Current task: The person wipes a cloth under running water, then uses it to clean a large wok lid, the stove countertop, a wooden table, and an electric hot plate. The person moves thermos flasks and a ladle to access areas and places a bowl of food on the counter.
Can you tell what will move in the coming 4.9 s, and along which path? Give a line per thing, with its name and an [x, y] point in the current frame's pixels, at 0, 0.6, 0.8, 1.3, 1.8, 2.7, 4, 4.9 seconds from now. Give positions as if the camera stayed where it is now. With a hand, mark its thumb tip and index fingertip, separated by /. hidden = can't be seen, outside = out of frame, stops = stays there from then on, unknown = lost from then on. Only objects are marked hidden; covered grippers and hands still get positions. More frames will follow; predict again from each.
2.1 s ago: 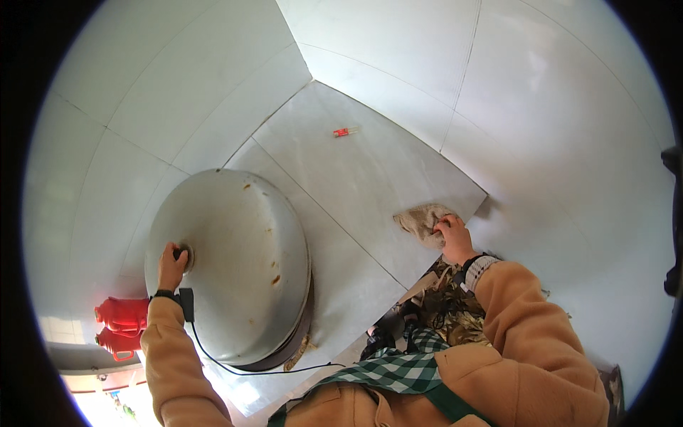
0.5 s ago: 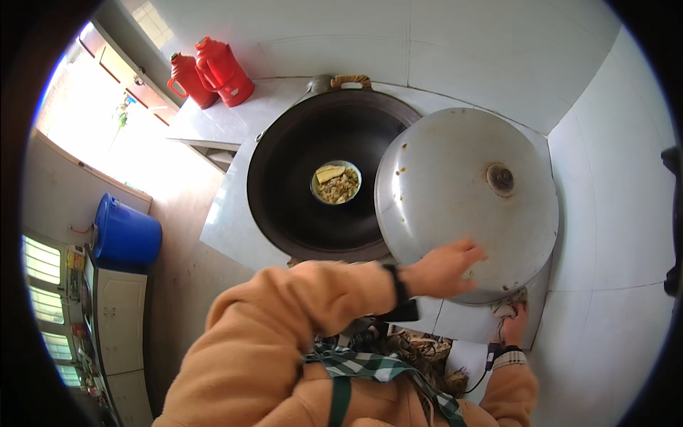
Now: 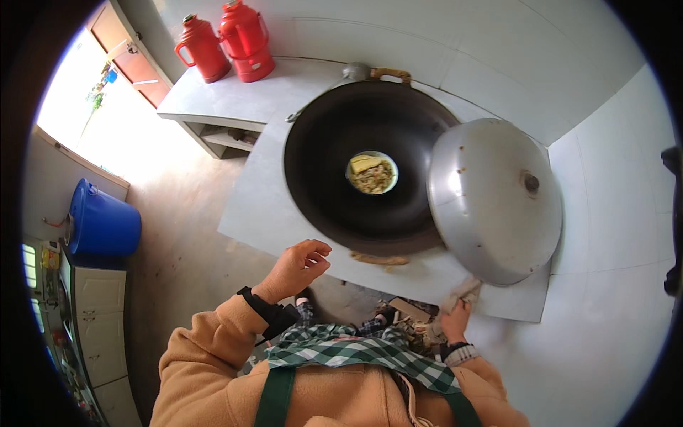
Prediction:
beige cleaning cloth: [459, 299] [289, 241] [263, 219] [249, 188] [289, 227] [300, 109] [341, 76] [439, 103]
long metal ladle: [350, 76] [350, 76] [350, 76] [350, 76] [350, 76] [298, 63] [288, 67] [295, 92]
left hand: [325, 263]/[328, 252] [201, 269]/[202, 261] [189, 267]/[190, 260] [173, 179]/[177, 173] [274, 137]/[281, 124] [240, 103]/[236, 105] [229, 108]/[227, 110] [225, 131]/[231, 128]
right hand: [444, 312]/[455, 300] [283, 251]/[289, 240] [258, 234]/[261, 224] [253, 187]/[258, 178] [295, 248]/[306, 236] [290, 118]/[298, 113] [328, 86]/[336, 80] [447, 94]/[456, 102]

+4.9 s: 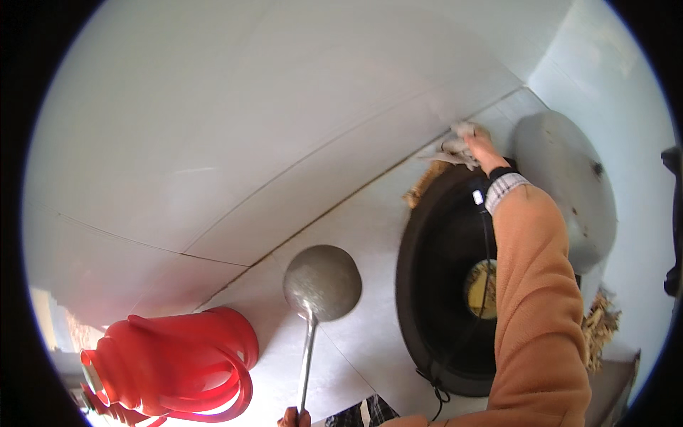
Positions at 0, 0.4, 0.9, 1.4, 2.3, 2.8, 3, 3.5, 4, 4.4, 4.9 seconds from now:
beige cleaning cloth: [457, 147] [414, 163] [378, 202] [411, 369] [485, 411] [481, 416] outside [313, 339] [312, 352] [312, 352] [282, 295]
long metal ladle: [314, 315] [315, 321] [296, 344] [321, 363] [320, 330] [354, 275] [370, 294] [370, 294] [383, 264] [354, 254] [354, 257]
bright red thermos flask: [171, 361] [171, 361] [171, 361] [171, 361] [171, 361] [171, 361] [171, 361] [164, 356] [166, 376] [177, 398] outside
left hand: [302, 417]/[300, 409] [305, 418]/[300, 420] outside [303, 416]/[303, 419] [333, 376]/[332, 381] [397, 343]/[392, 327] [397, 361]/[392, 339] [212, 411]/[207, 384] [193, 413]/[192, 397] outside outside
right hand: [463, 131]/[469, 128] [418, 165]/[423, 159] [369, 242]/[369, 239] [404, 391]/[406, 375] [469, 424]/[479, 414] outside/[469, 417] outside [327, 369]/[317, 349] [432, 306]/[438, 284] [399, 318]/[399, 301] [283, 315]/[291, 283]

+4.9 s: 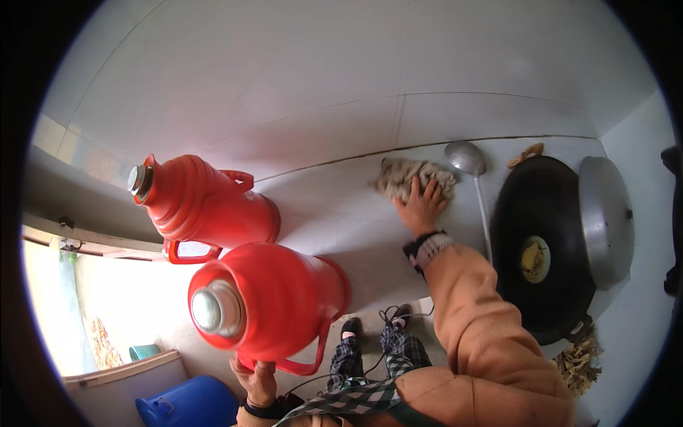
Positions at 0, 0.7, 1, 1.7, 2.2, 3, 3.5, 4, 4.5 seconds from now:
beige cleaning cloth: [412, 179] [356, 234] [423, 194] [320, 269] [316, 198] [210, 333] [328, 189] [214, 290] [249, 286]
bright red thermos flask: [269, 301] [272, 301] [304, 226] [366, 157] stops
orange-red ribbed thermos flask: [205, 205] [205, 205] [205, 205] [205, 205] [194, 217] [125, 351] [126, 340] [114, 338] [128, 266]
left hand: [260, 353]/[255, 351] [263, 351]/[259, 340] [307, 291]/[298, 276] [197, 264]/[163, 252] [174, 259]/[172, 253] [122, 393]/[120, 387] [121, 377]/[126, 376] [110, 373]/[114, 368] [108, 295]/[114, 295]
right hand: [393, 203]/[413, 179] [384, 254]/[371, 242] [433, 228]/[435, 206] [327, 306]/[319, 281] [313, 218]/[321, 194] [204, 319]/[200, 321] [295, 209]/[301, 196] [217, 276]/[209, 273] [247, 308]/[244, 308]

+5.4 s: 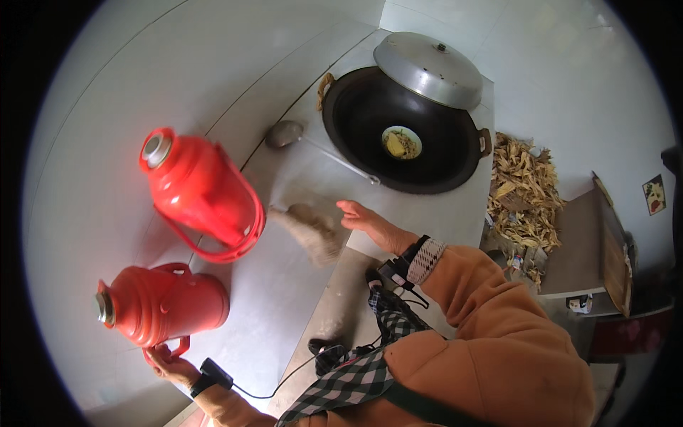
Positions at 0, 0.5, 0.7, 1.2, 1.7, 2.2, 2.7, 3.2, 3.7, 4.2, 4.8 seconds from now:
orange-red ribbed thermos flask: [163, 304] [199, 289] stops
enamel bowl of food: [401, 143] [398, 148] [396, 152] [407, 131] [501, 298] outside outside outside outside outside outside
left hand: [146, 349]/[146, 340] [170, 378]/[159, 381] [167, 362]/[155, 360] [228, 329]/[222, 317] [312, 273]/[315, 267] [534, 359]/[532, 351] [567, 394]/[568, 391] outside outside outside outside
right hand: [349, 219]/[342, 205] [404, 162]/[404, 170] [399, 168]/[397, 171] [413, 155]/[408, 152] [501, 325]/[494, 318] outside outside outside outside outside unknown

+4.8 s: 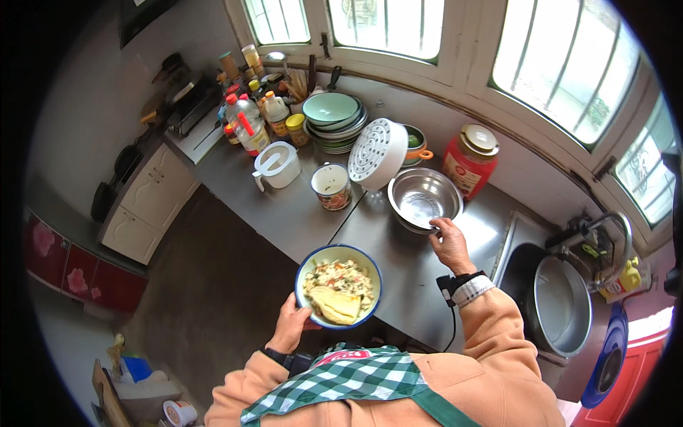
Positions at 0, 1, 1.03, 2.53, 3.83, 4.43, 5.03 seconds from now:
enamel bowl of food: [338, 286] [344, 240] [344, 240] hidden hidden hidden hidden
stainless steel bowl: [425, 199] [378, 250] [378, 251] hidden hidden hidden hidden
left hand: [310, 308]/[311, 290] [338, 245]/[346, 247] [338, 245]/[345, 246] [504, 399]/[509, 390] unknown
right hand: [432, 236]/[432, 223] [416, 276]/[406, 277] [417, 276]/[407, 276] outside unknown

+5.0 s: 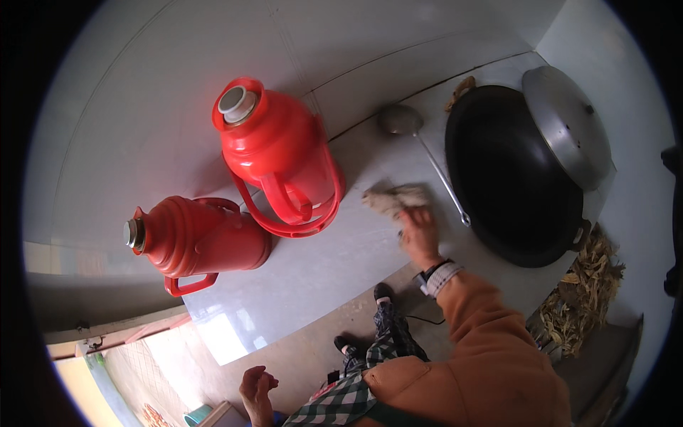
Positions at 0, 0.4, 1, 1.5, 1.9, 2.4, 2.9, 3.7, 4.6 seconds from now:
beige cleaning cloth: [396, 200] [381, 196] [214, 253] [234, 327] [363, 214] [386, 171] [526, 316] [443, 234] [411, 187]
long metal ladle: [415, 133] [415, 133] [415, 133] [415, 133] [415, 133] [415, 133] [415, 133] [380, 138] [363, 161]
left hand: [263, 376]/[263, 369] [256, 378]/[257, 372] [230, 422]/[231, 420] [217, 395]/[218, 389] [260, 372]/[261, 364] [308, 347]/[310, 338] [380, 288]/[383, 263] [395, 239]/[395, 240] [377, 263]/[378, 260]
right hand: [408, 228]/[403, 213] [370, 230]/[364, 209] [225, 276]/[217, 267] [261, 340]/[249, 334] [375, 243]/[369, 225] [386, 209]/[383, 192] [506, 330]/[516, 320] [417, 253]/[414, 233] [391, 223]/[387, 204]

